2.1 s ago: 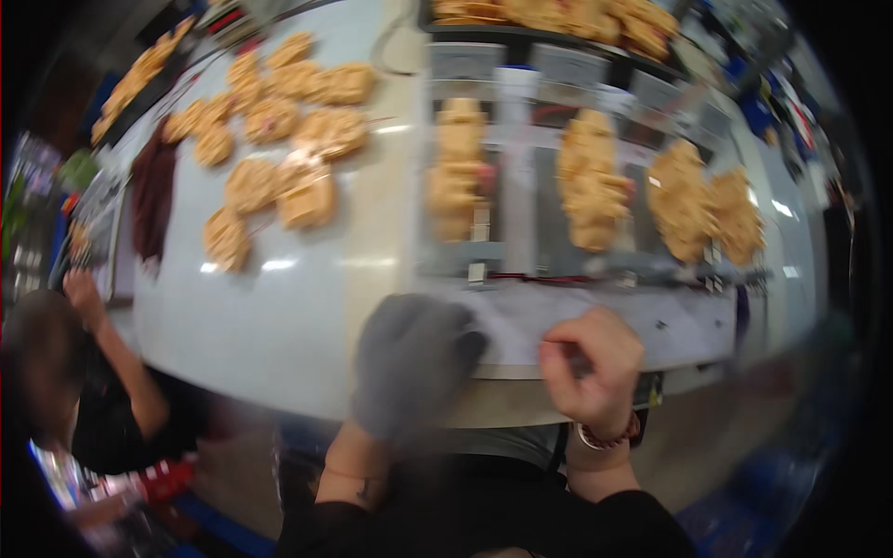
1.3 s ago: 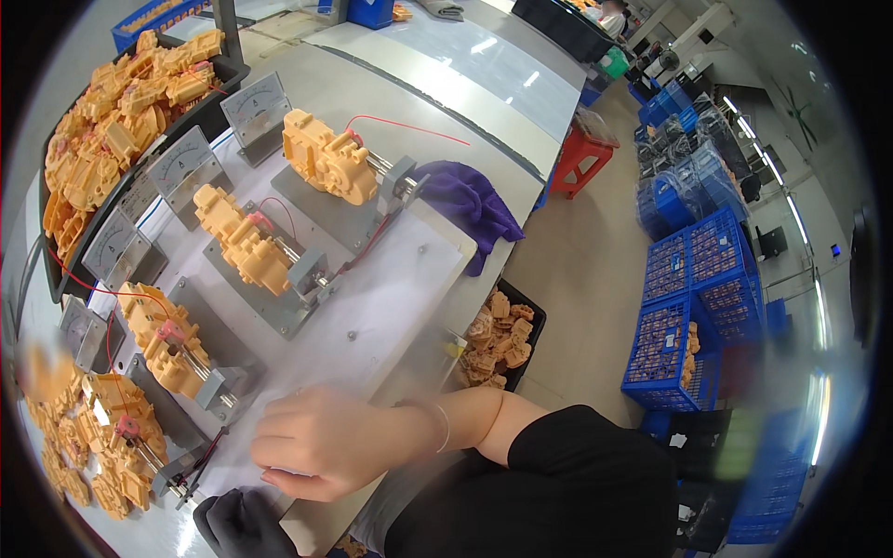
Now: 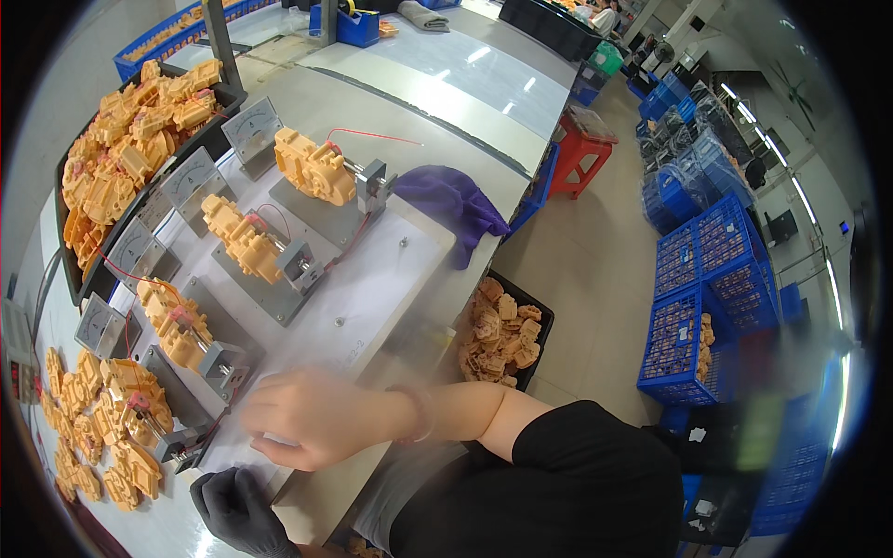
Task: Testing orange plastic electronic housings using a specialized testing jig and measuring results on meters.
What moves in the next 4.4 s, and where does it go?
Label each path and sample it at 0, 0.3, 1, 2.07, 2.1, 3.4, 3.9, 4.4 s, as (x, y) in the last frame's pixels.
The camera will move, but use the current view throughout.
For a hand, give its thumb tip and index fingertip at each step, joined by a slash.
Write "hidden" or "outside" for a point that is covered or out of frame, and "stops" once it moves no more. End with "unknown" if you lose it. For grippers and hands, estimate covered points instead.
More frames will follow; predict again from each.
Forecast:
orange plastic housing: (137, 396) (137, 396) (137, 396) (112, 401) (111, 399) hidden hidden hidden
left hand: (235, 478)/(232, 480) (235, 478)/(233, 480) (237, 478)/(235, 477) (149, 409)/(129, 399) (149, 407)/(130, 397) (246, 470)/(231, 463) (266, 477)/(246, 469) (263, 463)/(239, 457)
right hand: (264, 444)/(270, 434) (265, 442)/(271, 432) (264, 438)/(261, 427) (251, 514)/(193, 484) (251, 514)/(192, 485) (299, 405)/(300, 401) (318, 405)/(316, 397) (315, 397)/(314, 395)

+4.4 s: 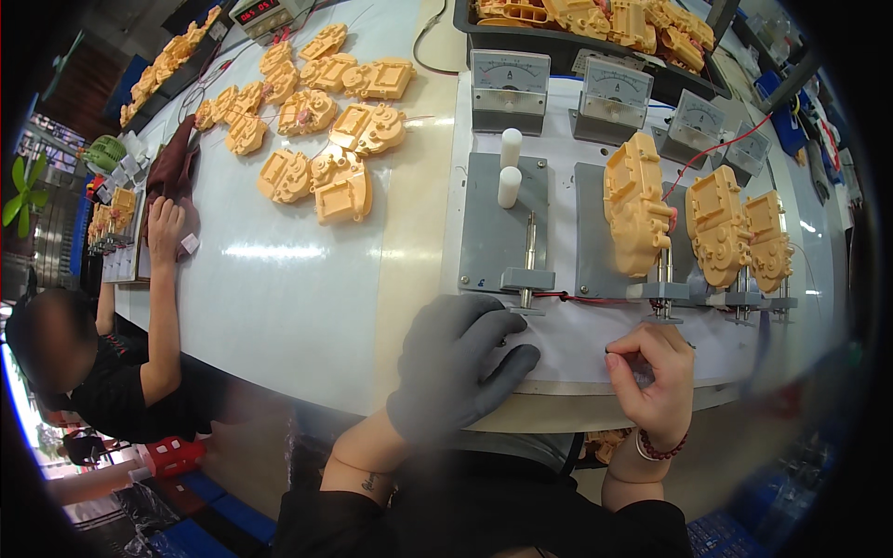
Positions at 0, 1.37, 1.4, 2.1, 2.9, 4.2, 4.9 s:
orange plastic housing: (636, 204) (636, 204) (636, 204) (647, 177) hidden hidden hidden
left hand: (525, 350)/(513, 321) (498, 354)/(499, 335) (480, 353)/(487, 338) (696, 191)/(662, 148) (502, 358)/(510, 355) (499, 351)/(499, 339) (525, 344)/(519, 332)
right hand: (614, 357)/(619, 357) (611, 348)/(620, 349) (608, 348)/(617, 349) (606, 369)/(633, 333) (680, 351)/(690, 351) (686, 352)/(695, 345) (697, 334)/(702, 326)

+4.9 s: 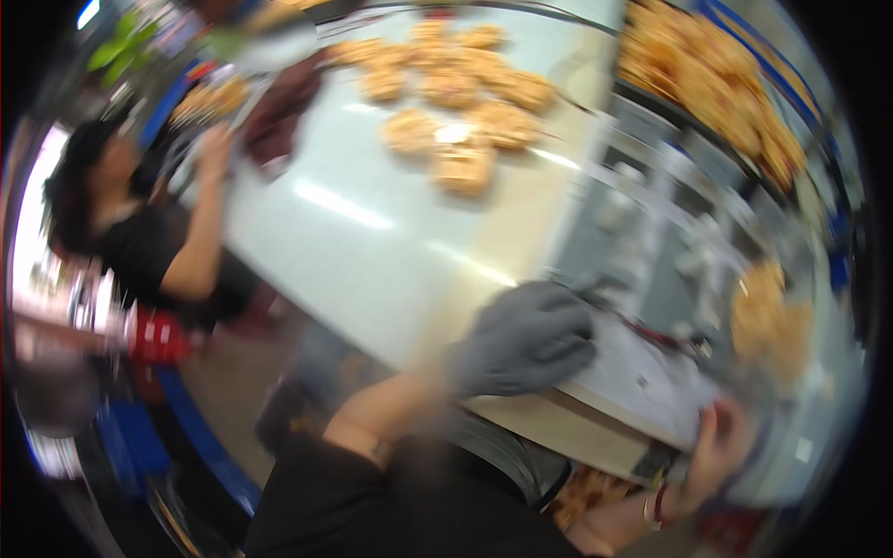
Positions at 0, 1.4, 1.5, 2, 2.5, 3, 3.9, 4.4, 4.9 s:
right hand: (710, 415)/(716, 409) (716, 401)/(720, 408) (716, 402)/(720, 407) (722, 399)/(725, 399) (721, 394)/(726, 390) (720, 392)/(724, 391) (716, 403)/(721, 405) stops

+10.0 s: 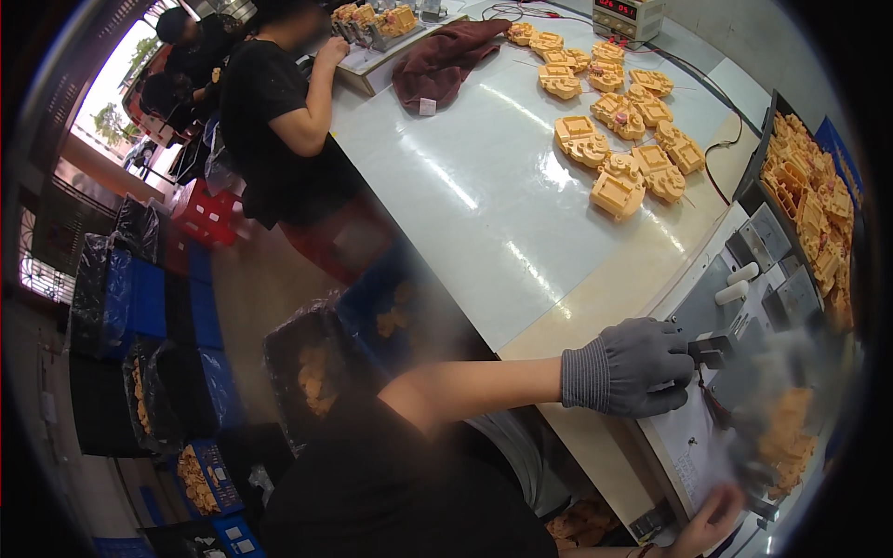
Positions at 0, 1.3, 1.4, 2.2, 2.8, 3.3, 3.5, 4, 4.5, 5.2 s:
orange plastic housing: (786, 421) (777, 422) (777, 420) (409, 297) hidden hidden hidden hidden hidden hidden
left hand: (674, 396)/(671, 379) (784, 455)/(792, 423) (780, 446)/(793, 414) (413, 284)/(413, 285) (408, 171)/(421, 170) (647, 362)/(644, 353) (646, 373)/(652, 363) stops
right hand: (722, 483)/(726, 485) (722, 485)/(766, 479) (720, 489)/(757, 478) (727, 540)/(744, 537) (740, 520)/(738, 525) (726, 526)/(716, 540) (724, 525)/(718, 535) (721, 534)/(724, 532) (724, 535)/(724, 536) (728, 530)/(726, 531)

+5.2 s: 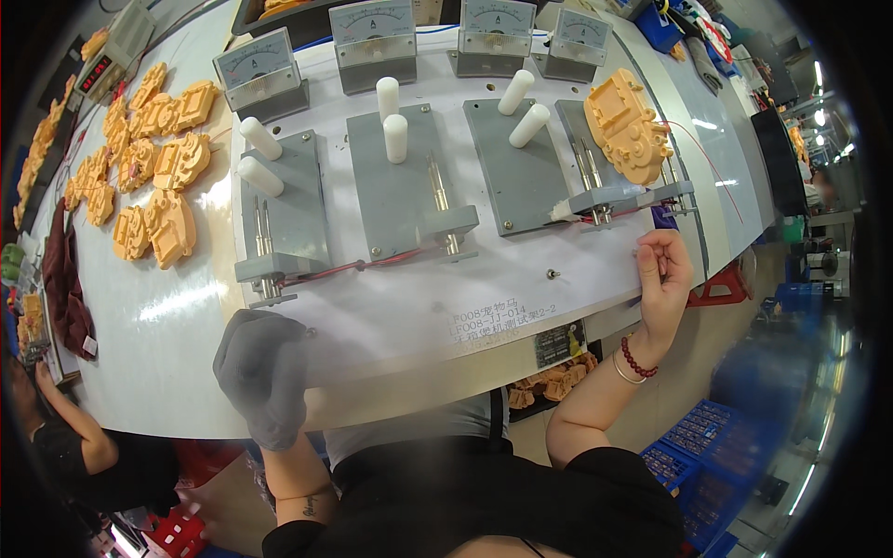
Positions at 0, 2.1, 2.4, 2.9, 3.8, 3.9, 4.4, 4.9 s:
orange plastic housing: (627, 126) (277, 462) (314, 476) (325, 513) hidden hidden hidden hidden
black bin with plastic liner: (315, 513) (315, 513) (315, 513) (315, 513) (319, 508) (323, 508) (326, 490) (318, 519)
left hand: (297, 353)/(293, 333) (272, 460)/(272, 449) (307, 471)/(313, 472) (327, 511)/(328, 521) (353, 470)/(353, 467) (355, 466)/(356, 464) (332, 439)/(330, 446) (204, 465)/(195, 468)
right hand: (642, 243)/(643, 244) (657, 215)/(684, 177) (673, 202)/(697, 168) (663, 187)/(699, 160) (694, 253)/(659, 243) (687, 251)/(652, 245) (697, 247)/(669, 245) (578, 392)/(593, 378)

